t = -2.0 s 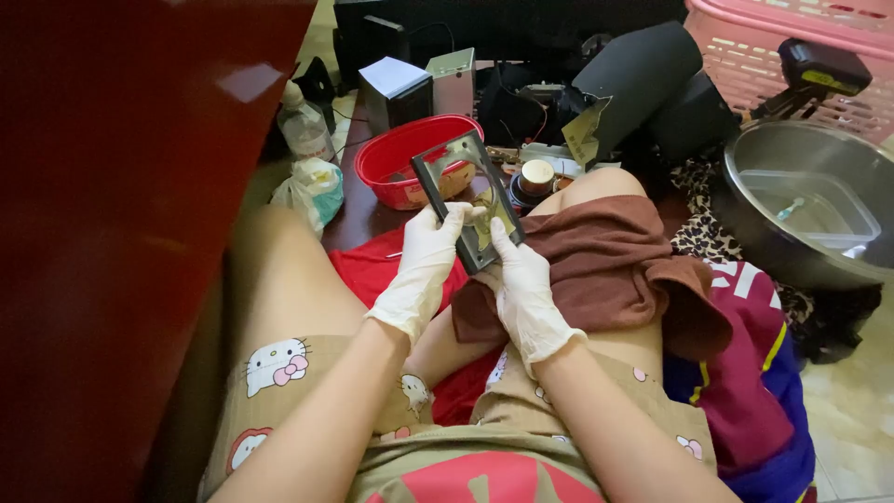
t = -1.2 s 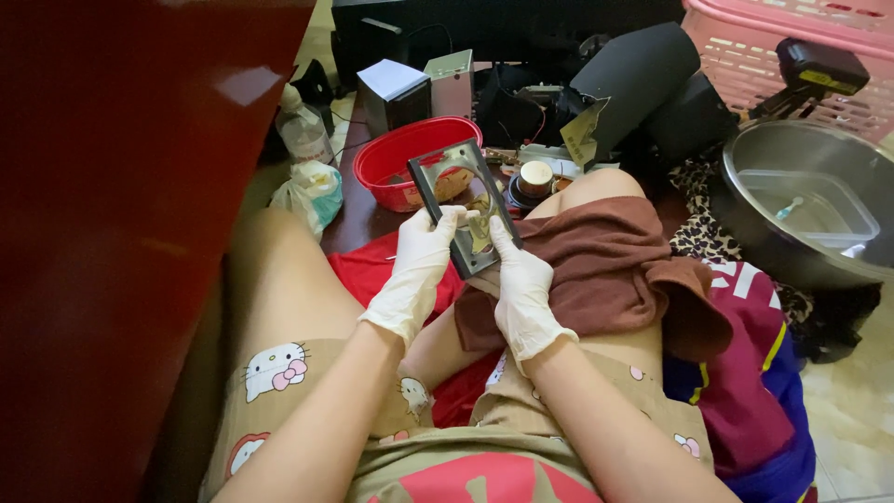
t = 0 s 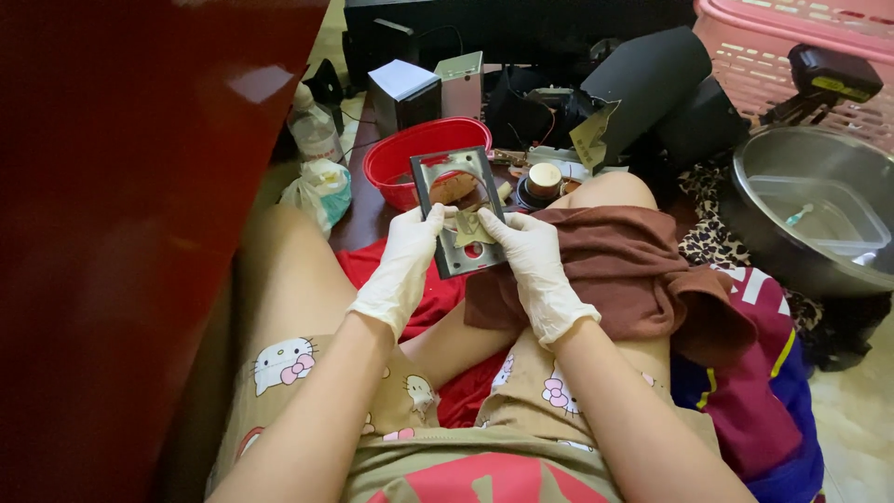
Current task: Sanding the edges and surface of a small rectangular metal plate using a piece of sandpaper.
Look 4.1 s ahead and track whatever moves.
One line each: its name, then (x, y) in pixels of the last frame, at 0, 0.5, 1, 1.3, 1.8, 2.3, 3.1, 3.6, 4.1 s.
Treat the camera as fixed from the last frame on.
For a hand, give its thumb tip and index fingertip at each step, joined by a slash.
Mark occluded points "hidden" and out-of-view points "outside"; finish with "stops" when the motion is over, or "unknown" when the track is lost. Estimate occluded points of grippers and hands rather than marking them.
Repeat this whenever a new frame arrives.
small olive piece of sandpaper: (471, 228) (477, 227) (475, 230) (472, 256) (466, 265) (459, 279) (469, 262) (470, 260) (462, 282)
left hand: (439, 203)/(453, 208) (468, 226)/(455, 211) (461, 218)/(449, 242) (445, 218)/(447, 245) (441, 217)/(444, 247) (440, 220)/(442, 248) (440, 215)/(441, 247) (439, 214)/(440, 246) (445, 219)/(444, 251)
right hand: (478, 208)/(484, 221) (469, 214)/(479, 226) (471, 215)/(485, 222) (464, 243)/(482, 223) (454, 253)/(477, 223) (437, 271)/(471, 224) (465, 251)/(481, 221) (470, 241)/(478, 224) (448, 270)/(477, 229)

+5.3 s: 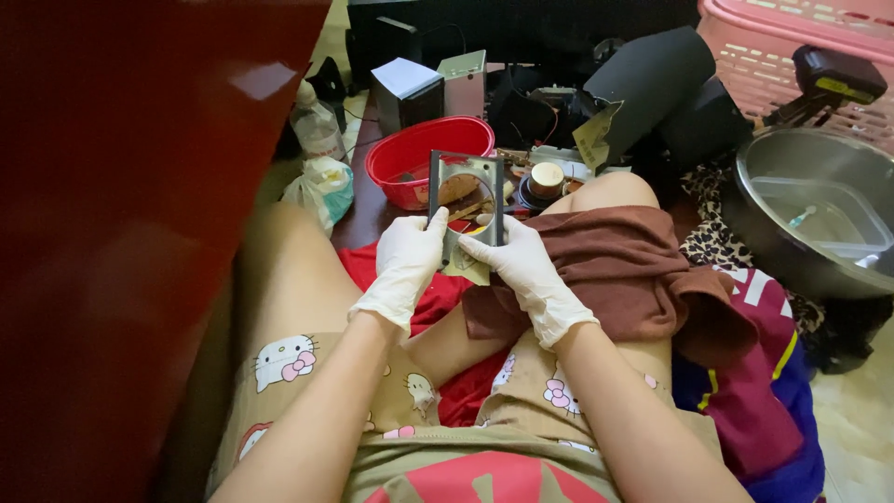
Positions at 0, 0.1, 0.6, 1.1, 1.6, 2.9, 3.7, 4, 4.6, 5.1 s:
rectangular metal plate with round holes: (467, 211) (466, 209) (465, 205) (468, 206) (469, 201) (455, 199) (450, 200) (443, 191) (449, 189) (470, 204)
small olive piece of sandpaper: (469, 264) (469, 260) (472, 238) (472, 226) (474, 224) (462, 219) (456, 216) (449, 207) (455, 209) (499, 195)
left hand: (444, 212)/(444, 242) (445, 209)/(444, 237) (457, 240)/(451, 234) (449, 215)/(450, 236) (448, 208)/(447, 226) (447, 218)/(442, 226) (442, 216)/(439, 222) (432, 207)/(429, 213) (436, 207)/(432, 212) (457, 220)/(451, 228)
right hand: (456, 243)/(477, 220) (456, 240)/(476, 218) (461, 228)/(474, 212) (462, 239)/(476, 218) (454, 236)/(474, 191) (484, 197)/(499, 175) (534, 184)/(523, 191) (625, 232)/(567, 222) (507, 195)/(514, 179) (509, 199)/(519, 191)

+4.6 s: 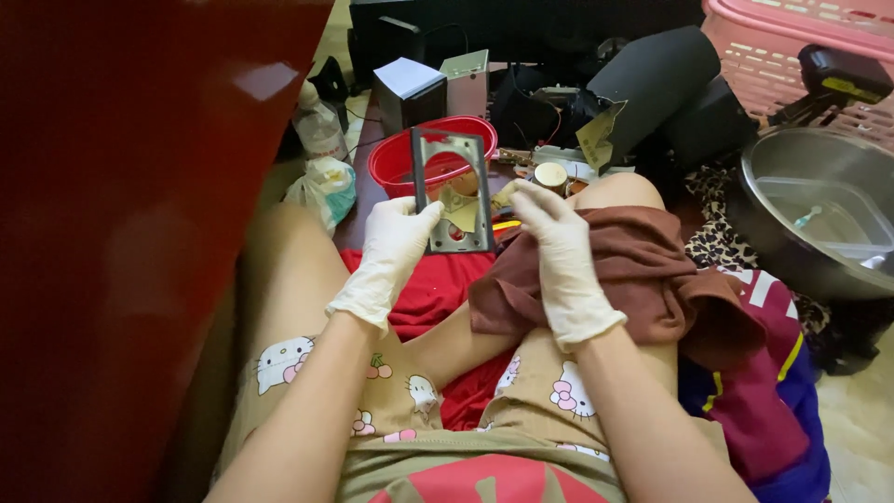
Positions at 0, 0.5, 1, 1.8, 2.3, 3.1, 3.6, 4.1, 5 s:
rectangular metal plate with round holes: (453, 190) (473, 205) (423, 170) (425, 173) (424, 176) (423, 172) (423, 174) (407, 183) (420, 211)
small olive piece of sandpaper: (458, 210) (502, 196) (473, 229) (464, 231) (458, 240) (469, 233) (459, 235) (490, 209) (450, 250)
left hand: (439, 208)/(436, 213) (460, 221)/(454, 229) (408, 187)/(414, 194) (410, 190)/(416, 198) (409, 192)/(413, 199) (406, 190)/(412, 199) (405, 190)/(414, 201) (362, 170)/(388, 190) (384, 181)/(386, 214)
right hand: (510, 196)/(518, 181) (512, 200)/(523, 193) (478, 218)/(487, 221) (471, 225)/(480, 225) (465, 234)/(474, 233) (474, 225)/(478, 225) (466, 230)/(471, 227) (479, 218)/(492, 208) (451, 271)/(456, 254)

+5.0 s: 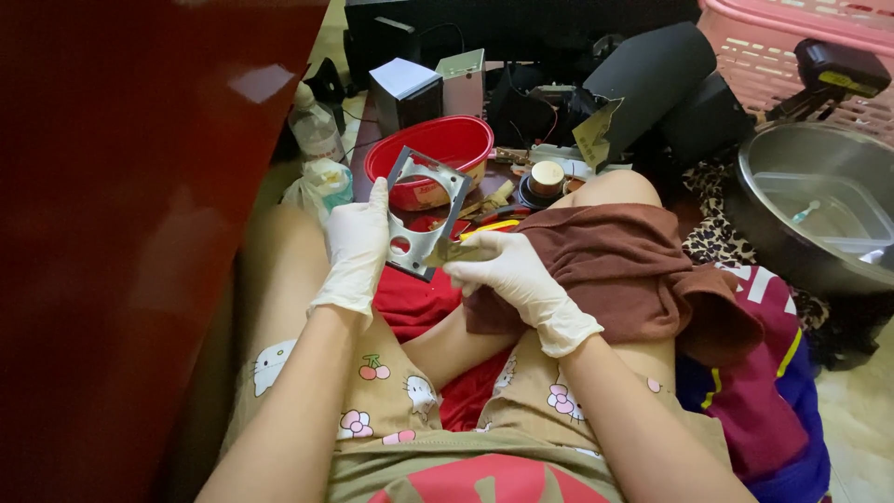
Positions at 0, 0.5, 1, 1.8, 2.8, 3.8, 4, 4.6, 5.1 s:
rectangular metal plate with round holes: (420, 214) (422, 213) (424, 213) (424, 212) (425, 220) (427, 218) (427, 219) (432, 218) (443, 240)
small olive piece of sandpaper: (450, 251) (454, 247) (457, 248) (464, 236) (484, 224) (472, 231) (473, 230) (470, 229) (504, 204)
left hand: (385, 184)/(387, 217) (384, 183)/(389, 218) (386, 181)/(393, 217) (388, 181)/(394, 217) (391, 186)/(398, 222) (394, 186)/(397, 217) (394, 186)/(397, 216) (398, 186)/(400, 217) (433, 201)/(421, 229)
right hand: (452, 273)/(456, 256) (454, 267)/(460, 248) (452, 267)/(460, 248) (460, 243)/(472, 236) (476, 237)/(490, 234) (463, 244)/(479, 250) (463, 242)/(476, 249) (466, 244)/(484, 211) (501, 207)/(516, 209)

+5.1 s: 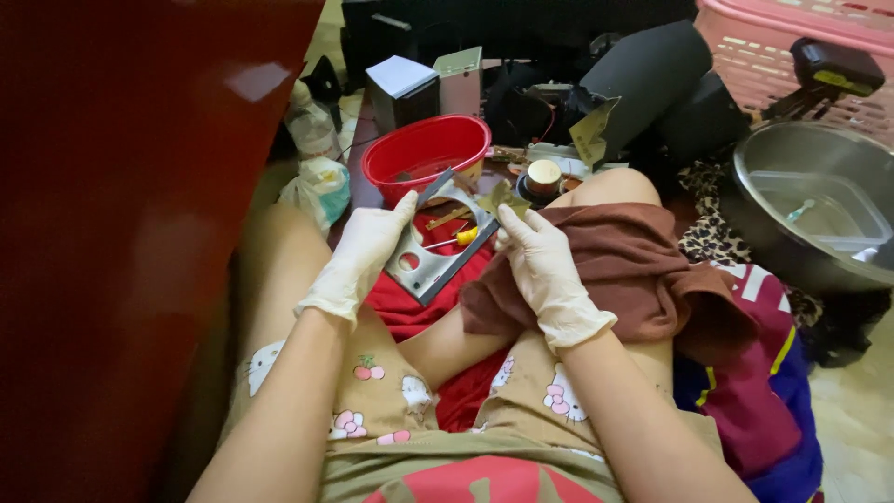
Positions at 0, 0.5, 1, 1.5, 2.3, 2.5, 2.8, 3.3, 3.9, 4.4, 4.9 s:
rectangular metal plate with round holes: (439, 238) (452, 230) (446, 200) (496, 122) (482, 70) (496, 50) (524, 45) (529, 76) (523, 103) (508, 119) (440, 128)
small olive piece of sandpaper: (500, 201) (534, 180) (516, 151) (562, 72) outside outside outside outside (582, 43) (583, 68) hidden
left hand: (428, 199)/(416, 226) (429, 192)/(429, 236) (429, 169)/(434, 204) (492, 111)/(483, 131) (447, 84)/(449, 100) (459, 69)/(464, 83) (495, 64)/(493, 73) (501, 99)/(493, 99) (494, 111)/(483, 115) (469, 112)/(467, 112) (411, 114)/(403, 123)
right hand: (498, 204)/(512, 207) (531, 184)/(510, 193) (502, 149)/(502, 171) (544, 74)/(551, 89) outside/(534, 16) outside outside (599, 1)/(599, 18) (574, 48)/(581, 73) (572, 73)/(569, 110) (581, 140)/(570, 153)

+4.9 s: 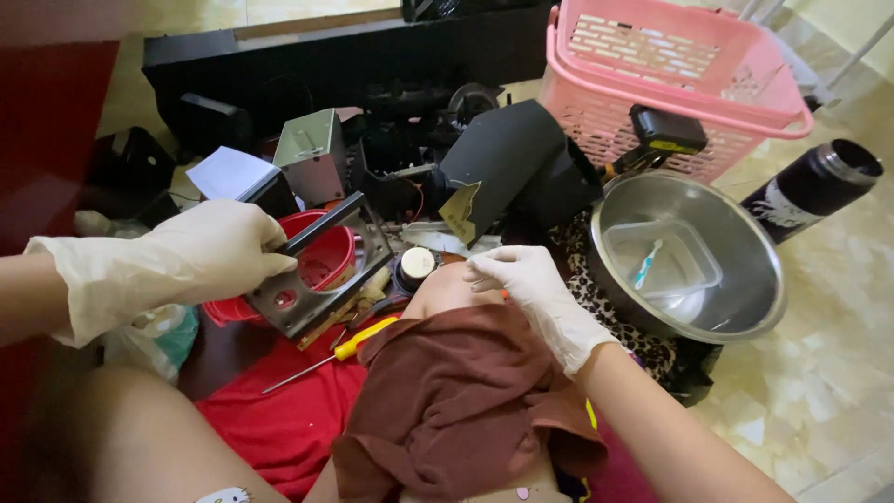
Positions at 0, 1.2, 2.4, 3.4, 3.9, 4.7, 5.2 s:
rectangular metal plate with round holes: (319, 270) (343, 279) (354, 297) (358, 300) (383, 289) (363, 279) (445, 261)
small olive piece of sandpaper: hidden hidden hidden hidden (474, 221) (450, 277) (541, 165)
left hand: (277, 266)/(270, 269) (316, 280)/(309, 273) (326, 301)/(323, 291) (337, 303)/(331, 288) (365, 279)/(348, 275) (322, 297)/(325, 293) (407, 287)/(402, 270)
right hand: (479, 260)/(470, 267) (456, 280)/(461, 255) (455, 275)/(455, 271) (455, 265)/(460, 257) (495, 214)/(488, 182) (453, 279)/(447, 274) (563, 159)/(566, 159)

